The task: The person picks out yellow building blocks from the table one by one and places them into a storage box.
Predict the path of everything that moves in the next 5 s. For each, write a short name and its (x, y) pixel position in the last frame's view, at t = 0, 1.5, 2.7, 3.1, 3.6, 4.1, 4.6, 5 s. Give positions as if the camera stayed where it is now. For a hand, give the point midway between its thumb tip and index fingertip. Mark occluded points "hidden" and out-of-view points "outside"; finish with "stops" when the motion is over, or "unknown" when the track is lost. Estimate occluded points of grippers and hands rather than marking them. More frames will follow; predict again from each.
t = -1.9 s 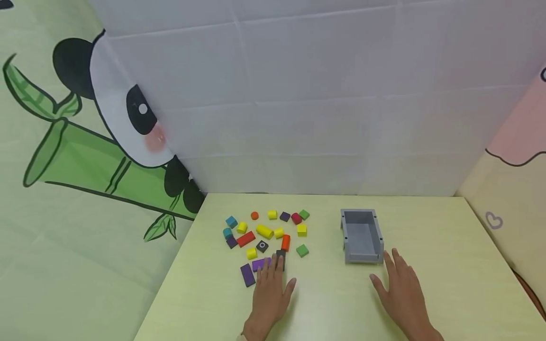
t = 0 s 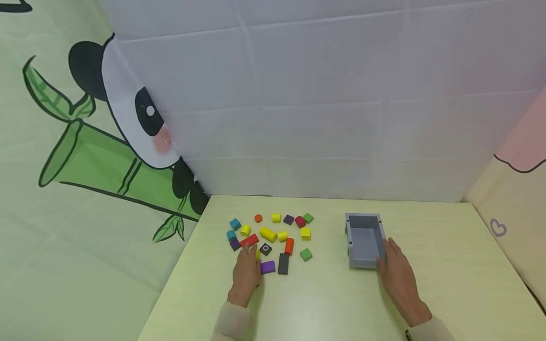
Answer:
short yellow cylinder block: (258, 255) (262, 251) (260, 254) (260, 253) (261, 252) (269, 249) (289, 246) (301, 248)
left hand: (251, 252) (256, 250) (256, 253) (255, 253) (255, 254) (263, 248) (284, 245) (295, 248)

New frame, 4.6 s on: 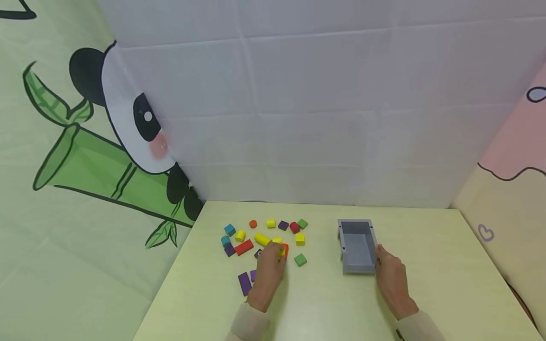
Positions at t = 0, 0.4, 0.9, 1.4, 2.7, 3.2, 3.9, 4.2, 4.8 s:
short yellow cylinder block: (282, 253) (293, 255) (307, 255) (311, 257) (325, 257) (330, 256) (344, 253) (351, 254) (358, 254)
left hand: (277, 251) (288, 254) (302, 255) (307, 256) (319, 256) (325, 255) (338, 252) (345, 252) (350, 252)

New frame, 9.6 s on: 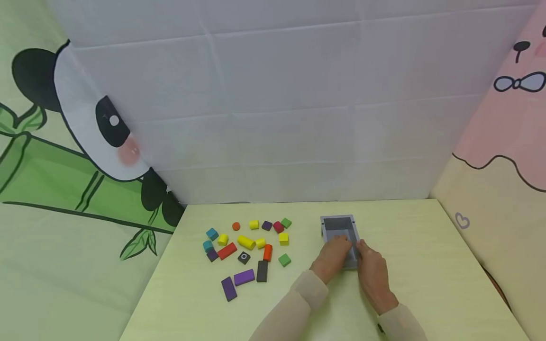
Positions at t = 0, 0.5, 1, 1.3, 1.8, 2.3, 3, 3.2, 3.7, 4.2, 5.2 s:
left hand: (338, 250) (334, 239) (316, 229) (305, 228) (285, 233) (279, 236) stops

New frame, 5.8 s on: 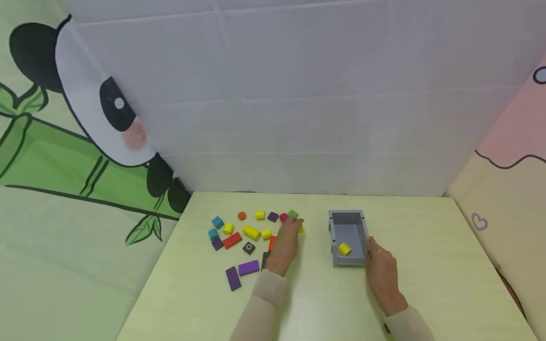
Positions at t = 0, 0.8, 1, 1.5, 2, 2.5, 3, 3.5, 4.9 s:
yellow cube block: (301, 229) (313, 229) (316, 229) (323, 229) (331, 230) (335, 232) (341, 234) (346, 237) hidden
left hand: (291, 225) (303, 226) (306, 226) (312, 227) (319, 228) (325, 229) (331, 231) (336, 234) (351, 245)

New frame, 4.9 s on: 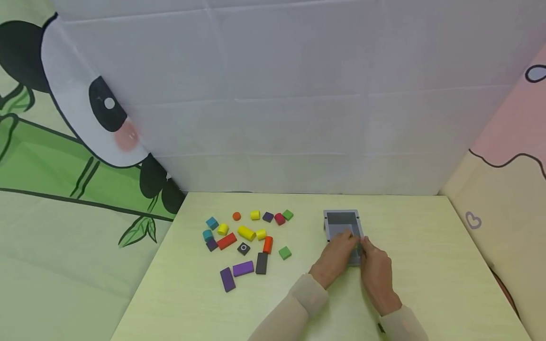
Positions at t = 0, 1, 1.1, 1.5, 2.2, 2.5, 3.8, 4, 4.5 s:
left hand: (345, 245) (348, 245) (348, 246) (348, 247) (345, 247) (345, 248) (337, 239) (333, 234) (322, 228)

